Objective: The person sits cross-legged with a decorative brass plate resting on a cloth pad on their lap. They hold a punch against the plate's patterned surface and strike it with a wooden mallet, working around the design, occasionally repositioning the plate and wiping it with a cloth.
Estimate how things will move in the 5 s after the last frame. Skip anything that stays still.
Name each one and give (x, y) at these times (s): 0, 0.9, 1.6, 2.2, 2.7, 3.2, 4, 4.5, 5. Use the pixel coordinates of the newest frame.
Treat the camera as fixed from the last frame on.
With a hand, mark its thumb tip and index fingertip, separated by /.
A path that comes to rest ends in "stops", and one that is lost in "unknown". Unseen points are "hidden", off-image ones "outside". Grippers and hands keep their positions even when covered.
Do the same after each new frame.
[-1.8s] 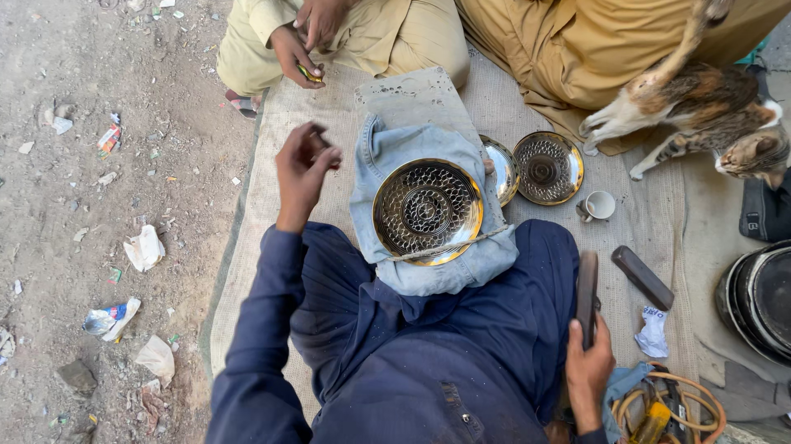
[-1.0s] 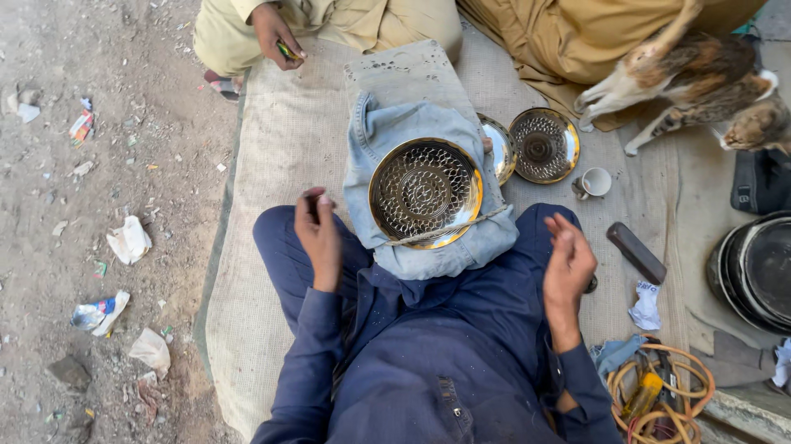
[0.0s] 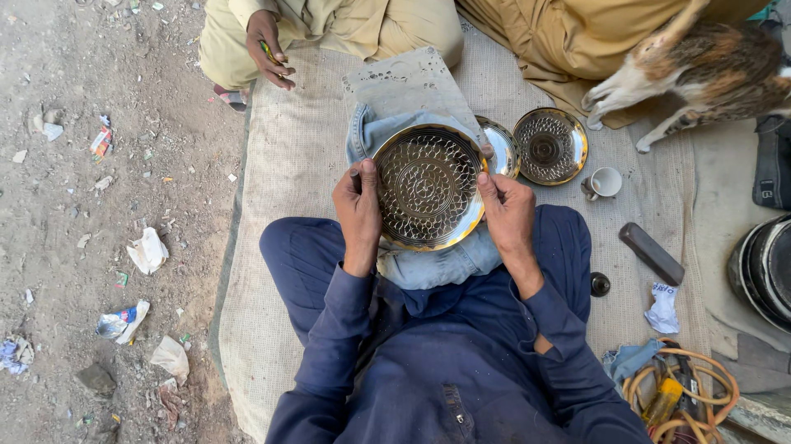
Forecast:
patterned brass plate: (428, 187) (440, 209) (594, 156) (510, 154) (495, 144) stops
patterned brass plate with ringed center: (549, 147) (549, 147) (549, 147) (549, 147) (550, 143) (566, 159) (447, 206) (449, 204) (452, 198)
small metal punch: hidden hidden (297, 220) (323, 240) (330, 235) (311, 239) (394, 222) stops
small blue denim rag: (628, 363) (628, 363) (628, 363) (628, 363) (628, 363) (628, 363) (628, 363) (623, 375) (575, 215)
left hand: (368, 164)/(378, 174) (407, 225)/(401, 203) (320, 207)/(309, 202) (332, 233)/(321, 236) (337, 228)/(328, 232) (319, 220)/(327, 221) (408, 209)/(401, 200) stops
right hand: (481, 176)/(482, 199) (477, 210)/(472, 196) (590, 189)/(564, 192) (536, 144)/(520, 175) (527, 171)/(527, 162) (600, 156)/(600, 168) (581, 313)/(608, 300) (628, 365)/(640, 361) (587, 233)/(606, 219)

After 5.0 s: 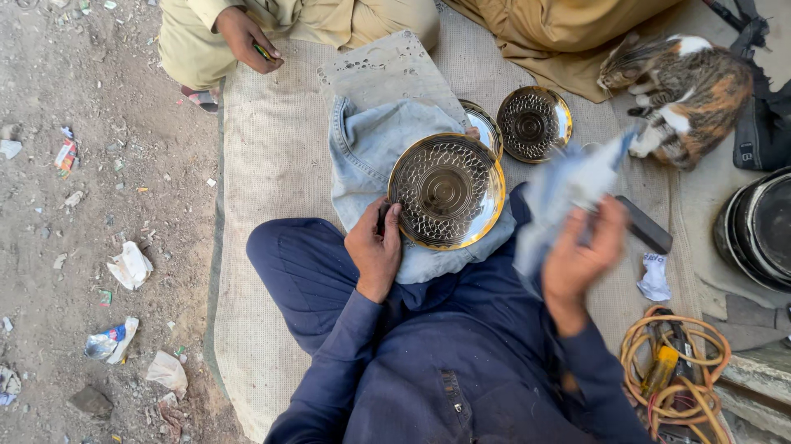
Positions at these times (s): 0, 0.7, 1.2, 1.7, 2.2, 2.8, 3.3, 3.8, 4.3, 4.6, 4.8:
patterned brass plate with ringed center: (446, 191) (452, 175) (433, 192) (427, 190) (444, 189) (443, 191) (423, 172) (423, 192) stops
dark wooden mallet stick: hidden hidden hidden hidden hidden hidden hidden hidden (577, 320) (578, 283) (573, 309)
small metal punch: (382, 218) (382, 217) (386, 213) (383, 209) (382, 214) (372, 237) hidden hidden hidden (324, 212) hidden
small blue denim rag: (571, 197) (426, 194) (478, 195) (463, 145) (561, 264) (616, 300) stops
left hand: (396, 206)/(388, 196) (396, 206)/(383, 207) (394, 203)/(385, 189) (390, 200)/(383, 185) (392, 203)/(382, 189) (391, 220)/(382, 217) (423, 245)/(407, 237) (413, 233)/(397, 218) (307, 257)/(284, 247) (342, 203)/(329, 198) (405, 147)/(386, 132)
right hand: (578, 210)/(596, 195) (422, 277)/(403, 217) (424, 271)/(454, 206) (418, 211)/(435, 146) (598, 259)/(598, 250) (484, 175)/(491, 174) (455, 122)/(458, 130) (450, 170)/(466, 152) (566, 309)/(579, 295) (575, 297)/(589, 293) (567, 306)/(589, 283)

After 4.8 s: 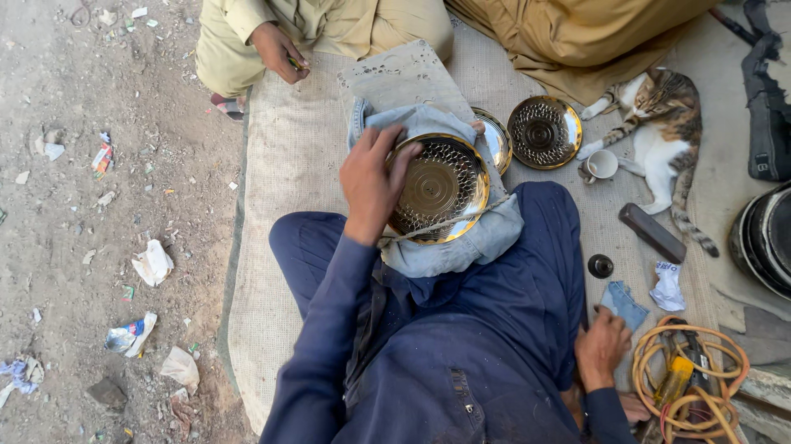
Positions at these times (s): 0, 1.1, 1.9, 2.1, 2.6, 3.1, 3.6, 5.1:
dark wooden mallet stick: (585, 318) (455, 114) (585, 228) (586, 210) (542, 202) (544, 188) (530, 176) (521, 188)
small metal punch: hidden hidden (350, 195) (389, 223) (395, 180) (399, 187) (405, 176) (453, 165)
left hand: (418, 148)/(400, 133) (446, 155)/(425, 138) (370, 198)/(359, 178) (381, 227)/(385, 216) (414, 188)/(397, 172) (413, 191)/(394, 175) (421, 178)/(400, 166) (451, 188)/(456, 159)
right hand: (579, 315)/(601, 292) (468, 147)/(473, 120) (540, 244)/(548, 239) (553, 238)/(567, 237) (526, 239)/(544, 213) (531, 227)/(555, 189) (524, 221)/(546, 172) (529, 227)/(543, 171)

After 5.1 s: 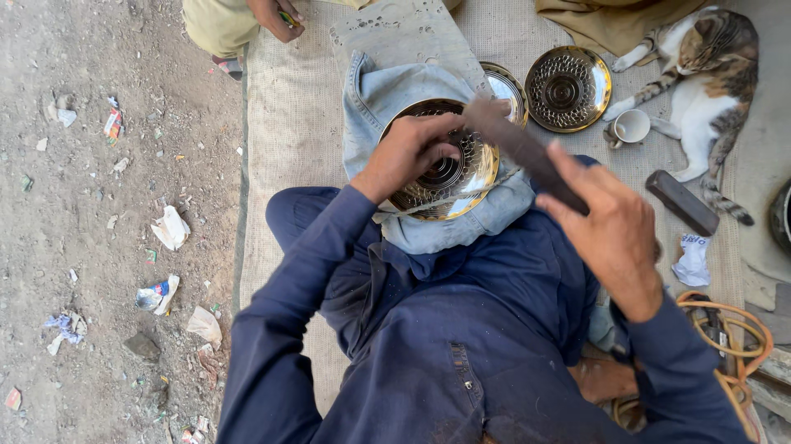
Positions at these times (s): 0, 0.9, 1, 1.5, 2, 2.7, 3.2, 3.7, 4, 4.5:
dark wooden mallet stick: (534, 158) (553, 183) (547, 164) (507, 142) (547, 126) (527, 132) (559, 155) (555, 200) (539, 230) (544, 226)
small metal punch: (460, 132) (470, 145) (461, 138) (407, 147) (404, 142) (406, 141) (433, 130) (476, 149) (477, 168) (477, 151)
left hand: (458, 157)/(464, 125) (459, 164)/(480, 137) (459, 160)/(470, 130) (428, 146)/(413, 142) (425, 143)/(402, 126) (432, 142)/(410, 119) (452, 149)/(448, 114) (464, 167)/(490, 141) (461, 181)/(495, 165) (463, 166)/(492, 146)
right hand: (542, 201)/(559, 139) (533, 220)/(570, 176) (535, 213)/(560, 161) (501, 166)/(471, 112) (524, 149)/(490, 93) (524, 151)/(486, 102) (546, 183)/(552, 118) (524, 244)/(561, 195) (517, 263)/(558, 227) (513, 257)/(559, 222)

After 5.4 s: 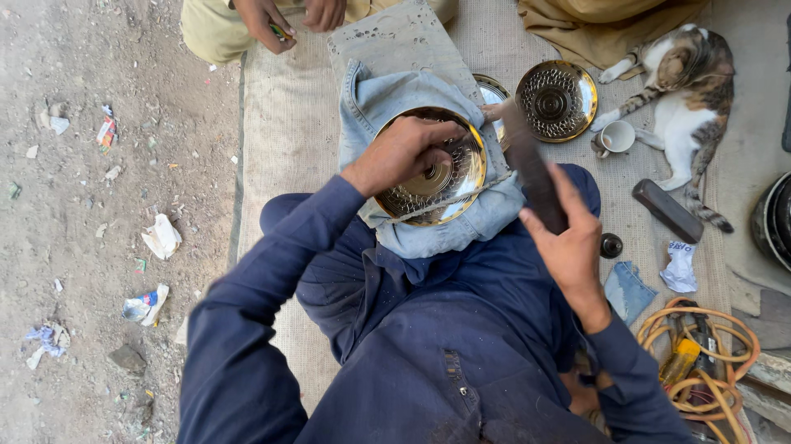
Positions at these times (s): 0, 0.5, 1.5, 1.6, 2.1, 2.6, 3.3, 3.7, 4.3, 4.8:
dark wooden mallet stick: (534, 173) (505, 121) (517, 107) (528, 104) (532, 117) (497, 104) (533, 121) (538, 132) (529, 143) (502, 124)
small metal punch: (452, 142) (421, 131) (398, 137) (402, 131) (403, 133) (403, 127) (401, 139) (405, 145) (407, 145) (409, 138)
left hand: (450, 164)/(463, 134) (431, 150)/(426, 119) (418, 143)/(400, 120) (419, 143)/(402, 119) (421, 141)/(404, 115) (423, 144)/(404, 115) (423, 150)/(404, 125) (426, 152)/(406, 124) (426, 155)/(407, 127) (428, 154)/(408, 131)
right hand: (523, 211)/(556, 161) (519, 169)/(505, 104) (512, 129)/(478, 73) (516, 125)/(480, 76) (505, 137)/(475, 83) (509, 146)/(480, 89) (519, 148)/(497, 87) (516, 158)/(486, 101) (505, 163)/(480, 111) (511, 167)/(489, 110)

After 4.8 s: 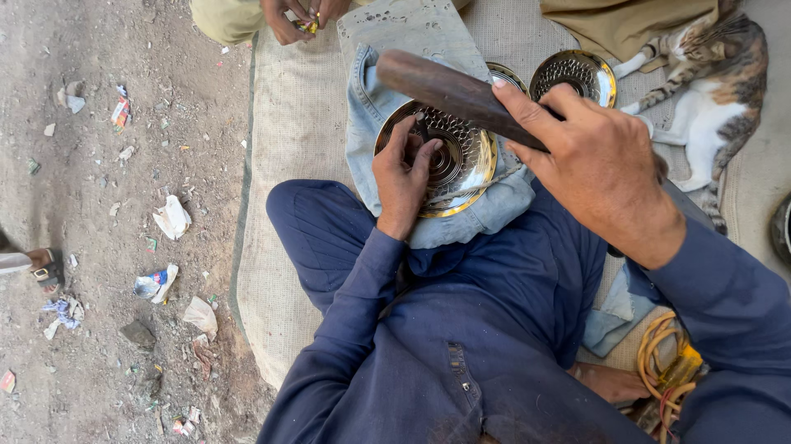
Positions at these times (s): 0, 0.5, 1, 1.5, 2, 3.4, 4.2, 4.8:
dark wooden mallet stick: (513, 113) (521, 147) (557, 140) (570, 150) (536, 158) (564, 156) (544, 162) (534, 176)
small metal punch: (418, 126) (419, 133) (457, 119) (472, 125) (472, 124) (457, 130) (463, 134) (465, 134)
left hand: (437, 143)/(418, 119) (439, 144)/(421, 118) (458, 138)/(464, 101) (466, 145)/(484, 107) (465, 145)/(482, 109) (456, 154)/(469, 118) (459, 157)/(474, 119) (455, 158)/(473, 123)
right hand: (521, 158)/(500, 99) (516, 176)/(507, 112) (534, 191)/(573, 134) (538, 194)/(579, 145) (532, 194)/(561, 142) (534, 199)/(573, 152) (529, 202)/(560, 157) (528, 217)/(560, 169)

